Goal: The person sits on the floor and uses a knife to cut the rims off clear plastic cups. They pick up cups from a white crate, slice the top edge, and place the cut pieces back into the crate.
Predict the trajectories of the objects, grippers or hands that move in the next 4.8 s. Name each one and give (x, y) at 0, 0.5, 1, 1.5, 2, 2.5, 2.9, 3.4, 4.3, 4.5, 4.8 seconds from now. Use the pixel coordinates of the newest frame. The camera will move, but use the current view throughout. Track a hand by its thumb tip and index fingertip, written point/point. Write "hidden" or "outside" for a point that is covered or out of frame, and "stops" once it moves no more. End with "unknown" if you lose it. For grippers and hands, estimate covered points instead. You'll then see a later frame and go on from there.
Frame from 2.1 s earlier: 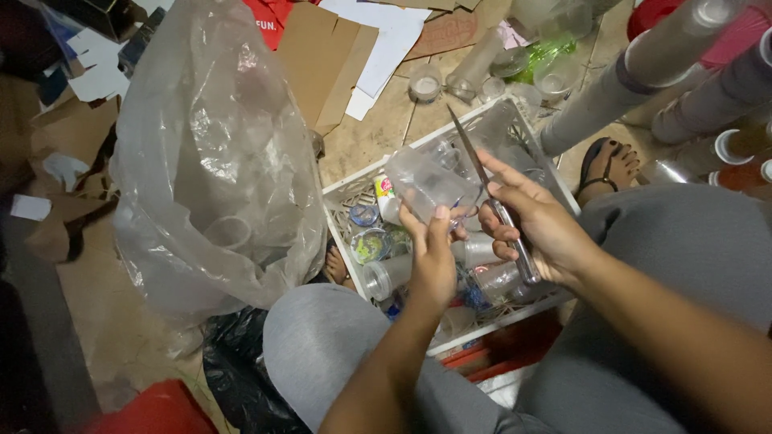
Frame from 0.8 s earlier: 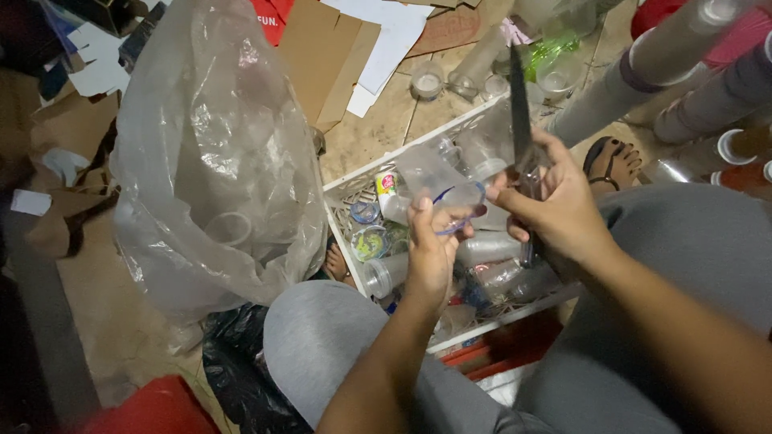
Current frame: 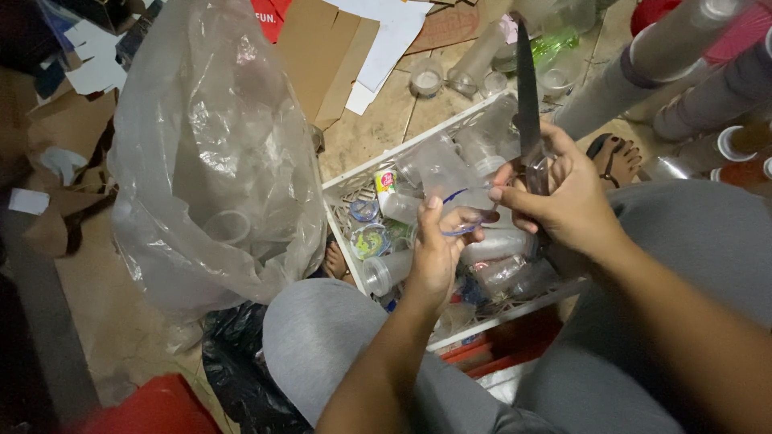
kitchen knife: (531, 139) (549, 140) (565, 129) (553, 133) (497, 175) (494, 184) (498, 182) (500, 180) (502, 187) stops
clear plastic cup with blue rim: (450, 188) (457, 184) (460, 183) (457, 184) (443, 185) (441, 179) (445, 177) (437, 177) (442, 173) (438, 174) (433, 173)
left hand: (430, 197)/(445, 195) (446, 204)/(439, 187) (447, 205)/(452, 192) (443, 204)/(451, 199) (412, 195)/(473, 203) (420, 192)/(442, 187) (444, 193)/(427, 179) (422, 193)/(428, 179) (444, 194)/(425, 173) (440, 191)/(420, 169) (435, 194)/(410, 176)
right hand: (501, 200)/(521, 125) (516, 200)/(538, 109) (525, 185)/(545, 115) (518, 194)/(541, 115) (501, 179)/(488, 128) (498, 187)/(487, 136) (501, 183)/(490, 132) (503, 185)/(493, 133) (508, 189)/(492, 140) (506, 191)/(490, 143) (504, 192)/(489, 146)

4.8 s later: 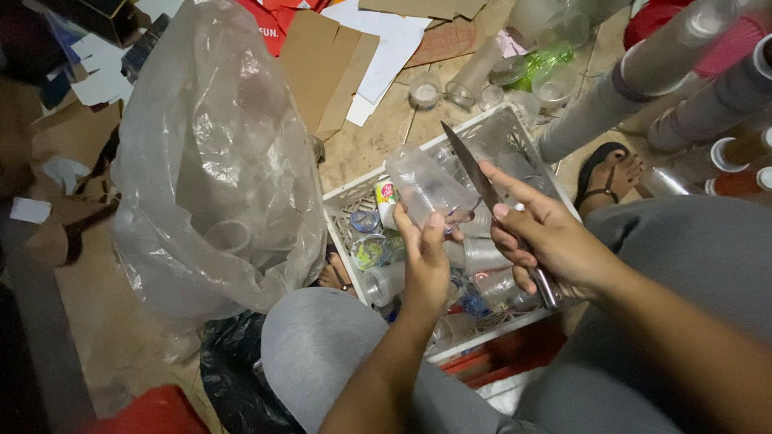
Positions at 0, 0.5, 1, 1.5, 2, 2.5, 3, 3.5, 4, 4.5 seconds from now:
kitchen knife: (496, 207) (497, 202) (503, 189) (522, 173) (531, 169) (535, 162) (524, 166) (537, 204) (529, 221) (521, 278)
clear plastic cup with blue rim: (431, 190) (440, 193) (430, 193) (441, 195) (441, 196) (449, 202) (456, 209) (464, 217) (421, 244) (424, 291)
left hand: (433, 211)/(408, 192) (447, 215)/(420, 193) (427, 210)/(403, 198) (435, 220)/(428, 195) (435, 220)/(425, 195) (430, 216)/(449, 207) (422, 215)/(428, 200) (499, 245)/(426, 183) (449, 275)/(414, 210) (430, 332)/(432, 257)
right hand: (500, 209)/(485, 164) (499, 201)/(486, 155) (506, 186)/(501, 136) (486, 222)/(529, 122) (494, 208)/(537, 121) (500, 197)/(531, 121) (492, 211)/(510, 145) (505, 200)/(493, 154) (542, 229)/(531, 229) (544, 283)/(509, 266)

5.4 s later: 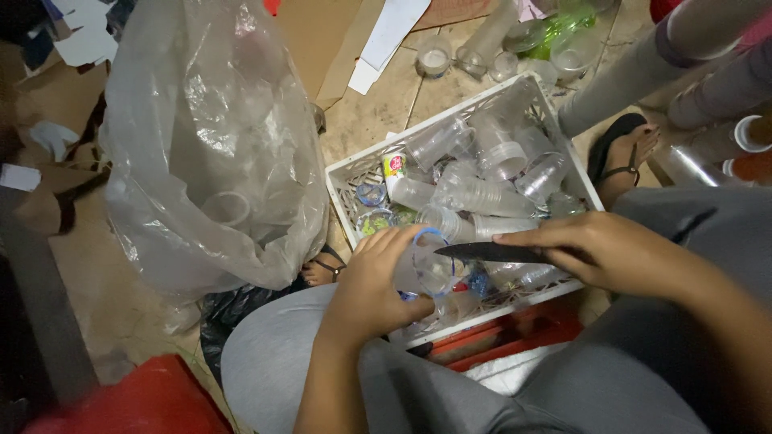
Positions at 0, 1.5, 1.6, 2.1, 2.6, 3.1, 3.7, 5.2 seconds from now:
kitchen knife: (528, 253) (524, 244) (525, 244) (519, 251) (525, 247) (522, 250) (541, 219) (533, 224)
clear plastic cup with blue rim: (421, 264) (422, 254) (423, 255) (441, 265) (423, 256) (435, 260) (422, 249) (418, 238)
left hand: (428, 310)/(428, 228) (435, 293)/(430, 214) (435, 295)/(431, 216) (448, 306)/(452, 224) (445, 291)/(430, 215) (454, 294)/(443, 218) (444, 278)/(423, 206) (433, 256)/(420, 201)
right hand: (559, 263)/(502, 240) (555, 253)/(502, 230) (554, 253)/(500, 228) (541, 261)/(487, 238) (558, 258)/(504, 232) (554, 257)/(493, 234) (564, 225)/(531, 186) (558, 230)/(539, 215)

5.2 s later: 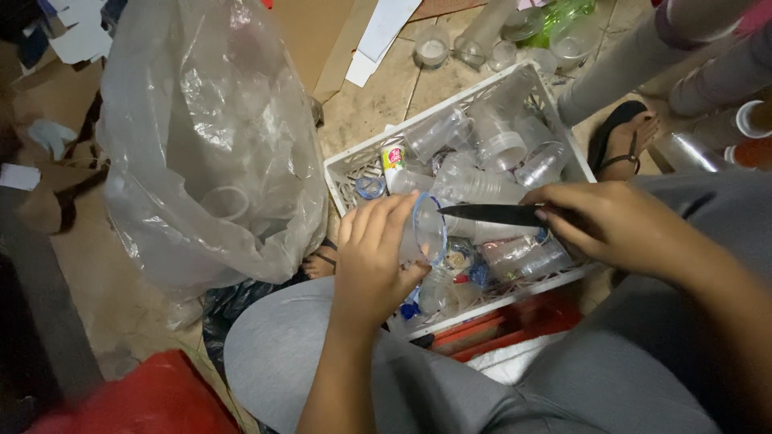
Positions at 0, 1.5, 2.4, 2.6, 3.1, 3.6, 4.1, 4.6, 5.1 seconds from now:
kitchen knife: (532, 216) (541, 211) (540, 213) (540, 213) (554, 185) (548, 199) (554, 177) (520, 200) (525, 181)
clear plastic cup with blue rim: (415, 233) (411, 230) (417, 231) (417, 231) (437, 243) (481, 261) (480, 215) (468, 223) (470, 216)
left hand: (431, 250)/(416, 195) (420, 254)/(410, 193) (437, 256)/(416, 192) (438, 255)/(414, 191) (460, 274)/(426, 204) (503, 275)/(473, 225) (474, 258)/(436, 204) (432, 217)/(480, 235) (440, 220)/(492, 223)
right hand: (557, 222)/(537, 207) (571, 215)/(551, 202) (566, 216)/(550, 210) (564, 215)/(551, 212) (549, 220)/(550, 177) (529, 251)/(516, 228) (529, 223)/(528, 206) (507, 243)/(504, 227) (510, 228)/(508, 212)

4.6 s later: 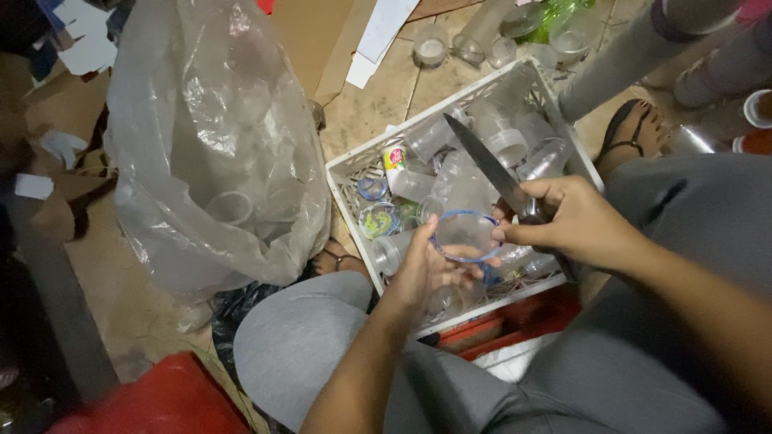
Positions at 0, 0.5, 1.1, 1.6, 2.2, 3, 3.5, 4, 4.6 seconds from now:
kitchen knife: (515, 198) (519, 179) (518, 177) (516, 176) (516, 177) (508, 186) (519, 179) (524, 172) (494, 204)
clear plastic cup with blue rim: (464, 222) (465, 215) (459, 211) (458, 211) (458, 211) (458, 207) (455, 205) (454, 203) (417, 184)
left hand: (428, 216)/(477, 233) (435, 219)/(488, 222) (427, 215)/(482, 216) (426, 216)/(480, 216) (427, 214)/(486, 226) (434, 215)/(485, 232) (431, 218)/(442, 220) (430, 217)/(448, 209) (418, 219)/(391, 196)
right hand: (503, 241)/(500, 225) (506, 226)/(504, 210) (509, 226)/(506, 212) (511, 227)/(501, 207) (504, 223)/(503, 205) (500, 225)/(502, 211) (501, 207)/(505, 198) (508, 207)/(500, 191) (500, 202)/(481, 160)

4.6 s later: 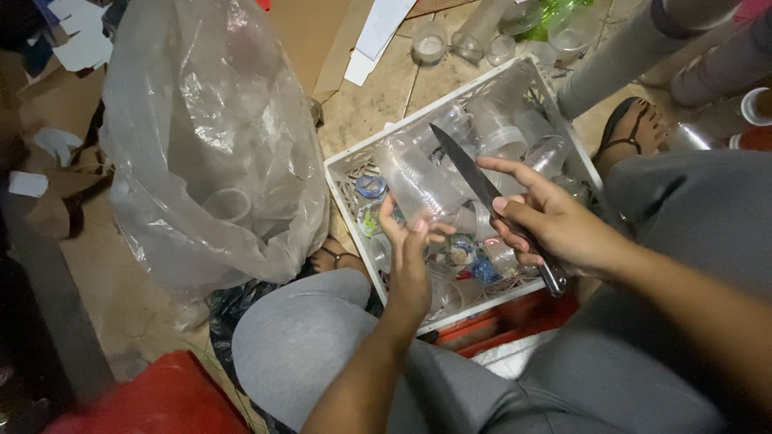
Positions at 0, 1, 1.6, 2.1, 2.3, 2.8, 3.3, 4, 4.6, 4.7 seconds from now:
kitchen knife: (495, 204) (526, 228) (537, 229) (533, 227) (525, 227) (530, 227) (522, 225) (521, 220) (511, 219) (512, 218)
clear plastic cup with blue rim: (417, 183) (453, 246) (499, 283) (494, 277) (486, 276) (498, 277) (475, 270) (487, 268) (477, 254) (478, 253)
left hand: (418, 218)/(391, 195) (472, 306)/(399, 241) (515, 274)/(492, 246) (505, 292)/(496, 233) (511, 323)/(478, 234) (500, 286)/(499, 236) (512, 319)/(476, 210) (511, 311)/(482, 234) (503, 301)/(466, 240) (513, 316)/(467, 232)
right hand: (501, 202)/(481, 160) (544, 187)/(519, 230) (531, 177)/(542, 245) (534, 177)/(539, 239) (527, 179)/(534, 241) (527, 182)/(531, 239) (523, 180)/(520, 235) (524, 177)/(526, 240) (514, 177)/(509, 236) (515, 173)/(516, 232)

